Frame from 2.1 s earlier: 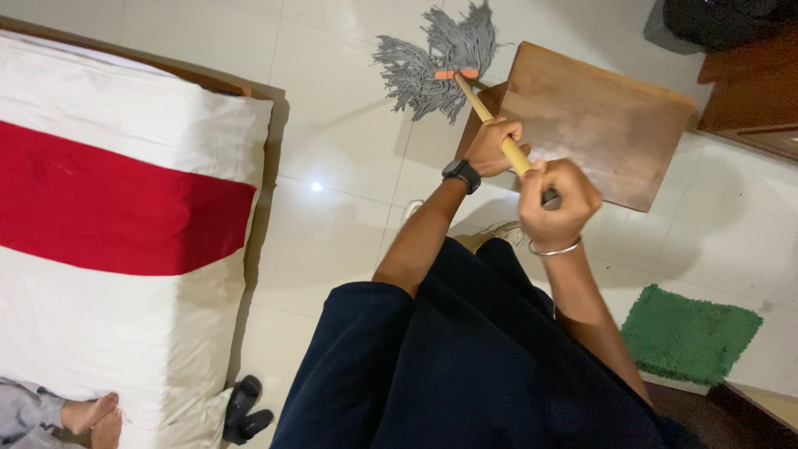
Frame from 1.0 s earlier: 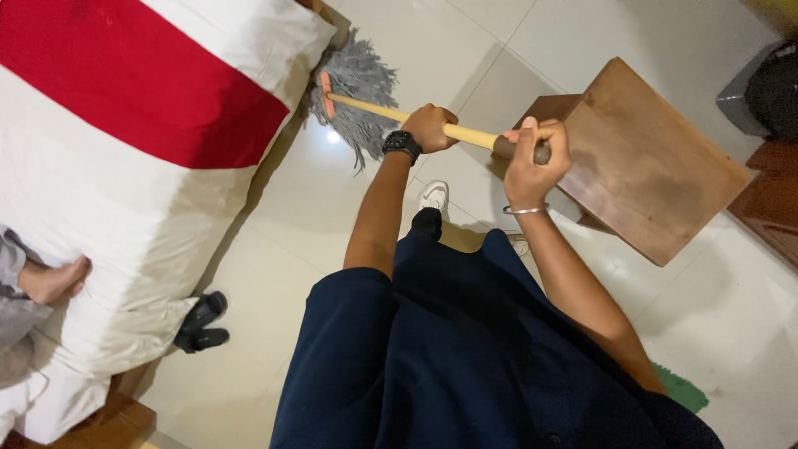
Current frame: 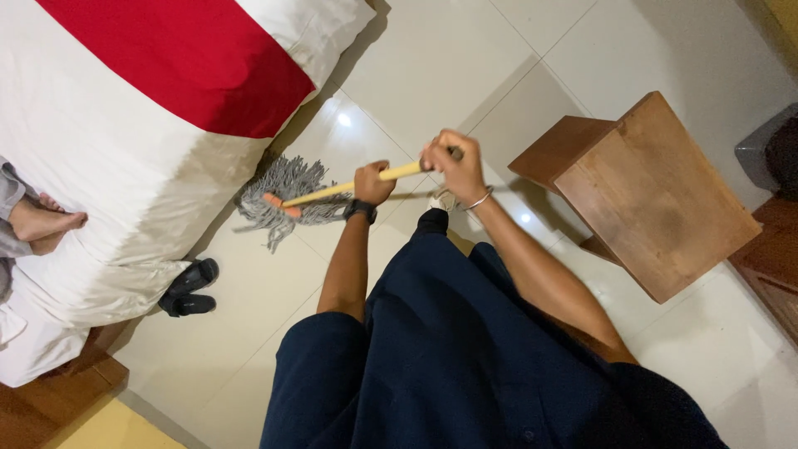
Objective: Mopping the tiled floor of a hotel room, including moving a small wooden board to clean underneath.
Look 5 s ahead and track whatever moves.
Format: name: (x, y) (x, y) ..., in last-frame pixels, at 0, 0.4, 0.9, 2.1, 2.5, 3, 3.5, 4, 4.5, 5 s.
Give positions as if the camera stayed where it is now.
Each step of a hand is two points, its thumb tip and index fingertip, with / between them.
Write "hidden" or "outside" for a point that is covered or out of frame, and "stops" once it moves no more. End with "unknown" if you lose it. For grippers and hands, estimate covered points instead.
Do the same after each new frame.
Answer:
grey string mop with yellow handle: (287, 205) (332, 129) (408, 67) (412, 175) (356, 160) (447, 113) (530, 7) (540, 36) (560, 31) outside
left hand: (394, 177)/(386, 178) (437, 126)/(430, 132) (496, 125)/(497, 125) (512, 210)/(506, 207) (457, 197)/(449, 204) (527, 166)/(512, 178) (538, 112)/(527, 112) (564, 113)/(556, 105) (573, 109)/(543, 121) (552, 153)/(543, 149)
right hand: (429, 146)/(439, 168) (497, 122)/(508, 141) (580, 151)/(581, 176) (628, 212)/(611, 239) (515, 234)/(521, 259) (565, 238)/(586, 272) (519, 171)/(534, 200) (587, 110)/(582, 139) (526, 134)/(537, 169) (537, 154)/(529, 181)

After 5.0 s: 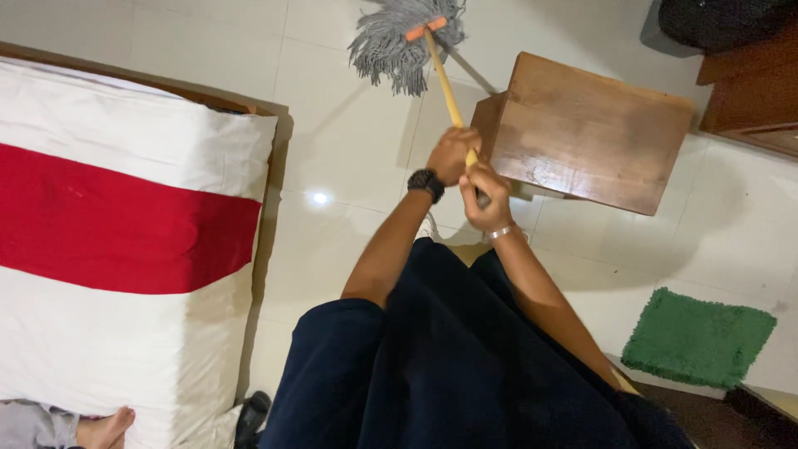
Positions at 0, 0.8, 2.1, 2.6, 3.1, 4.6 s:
grey string mop with yellow handle: (428, 34) (429, 3) (399, 45) (352, 148) (435, 113) (530, 40)
left hand: (484, 158)/(475, 159) (480, 132)/(470, 128) (501, 105)/(495, 105) (485, 149)/(478, 163) (525, 124)/(513, 145) (528, 147)/(518, 138)
right hand: (461, 173)/(469, 197) (459, 149)/(467, 171) (528, 109)/(536, 148) (539, 153)/(558, 186) (523, 192)/(545, 210) (502, 133)/(484, 160)

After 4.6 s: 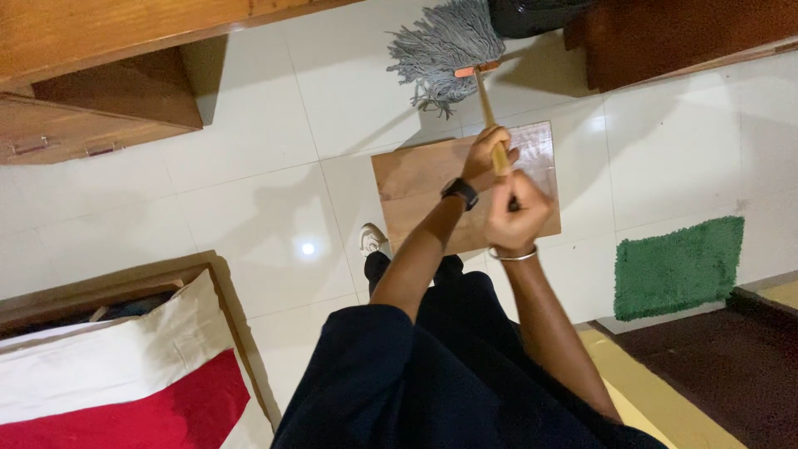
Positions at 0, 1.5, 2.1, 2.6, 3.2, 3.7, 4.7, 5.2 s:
grey string mop with yellow handle: (476, 74) (434, 60) (409, 119) (426, 244) (427, 214) (436, 128) (413, 227) (520, 277)
left hand: (520, 151)/(508, 150) (519, 86)/(520, 91) (518, 123)/(508, 134) (532, 167)/(524, 170) (610, 148)/(589, 164) (539, 119)/(541, 120) (499, 197)/(491, 203) (560, 219)/(563, 242)
right hand: (507, 170)/(504, 201) (639, 76)/(633, 84) (581, 139)/(599, 162) (624, 120)/(652, 146) outside (675, 150)/(666, 171) (606, 237)/(642, 241) (736, 333)/(758, 305)

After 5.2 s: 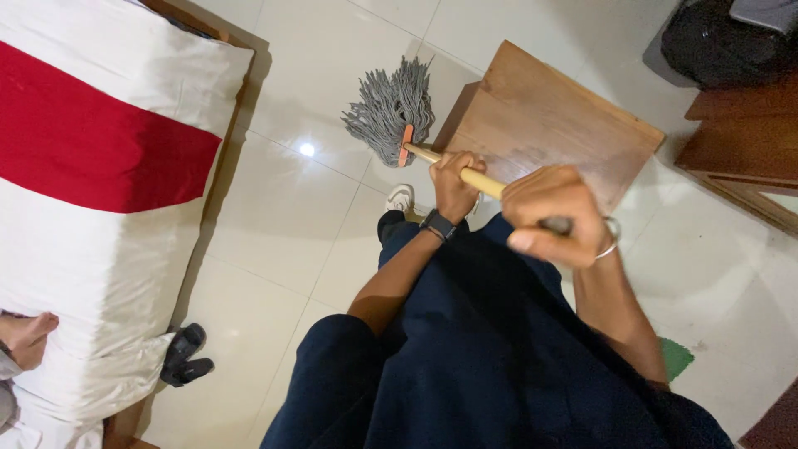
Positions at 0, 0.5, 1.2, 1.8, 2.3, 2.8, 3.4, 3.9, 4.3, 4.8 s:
grey string mop with yellow handle: (410, 147) (381, 82) (447, 10) (436, 106) (391, 180) (430, 128) (410, 51) (280, 0) (314, 113) (352, 117)
left hand: (485, 159)/(472, 178) (463, 129)/(457, 152) (487, 136)/(479, 113) (516, 158)/(502, 156) (519, 205)/(506, 209) (623, 186)/(619, 175) (456, 95)/(439, 108) (372, 101)/(358, 109) (414, 158)/(395, 163) (481, 140)/(460, 149)
right hand: (512, 234)/(548, 242) (484, 254)/(521, 270) (483, 193)/(467, 216) (621, 174)/(590, 192) (714, 185)/(677, 211) unknown

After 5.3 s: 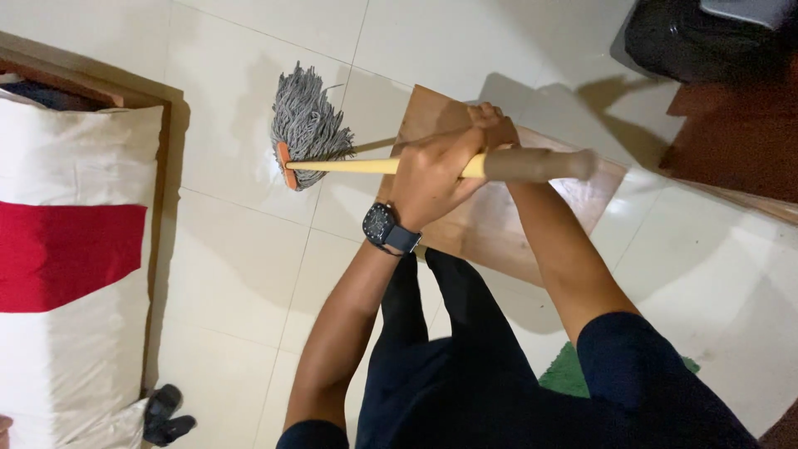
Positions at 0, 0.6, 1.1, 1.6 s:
grey string mop with yellow handle: (294, 165) (307, 154) (294, 140) (282, 123)
small wooden stool: (501, 195) (528, 207) (522, 183) (517, 114)
left hand: (488, 162)/(477, 143) (487, 106)/(471, 101) (491, 117)/(473, 108) (503, 115)/(479, 117)
right hand: (464, 132)/(466, 113) (471, 127)/(472, 108) (470, 101)/(475, 89) (466, 33)/(476, 32)

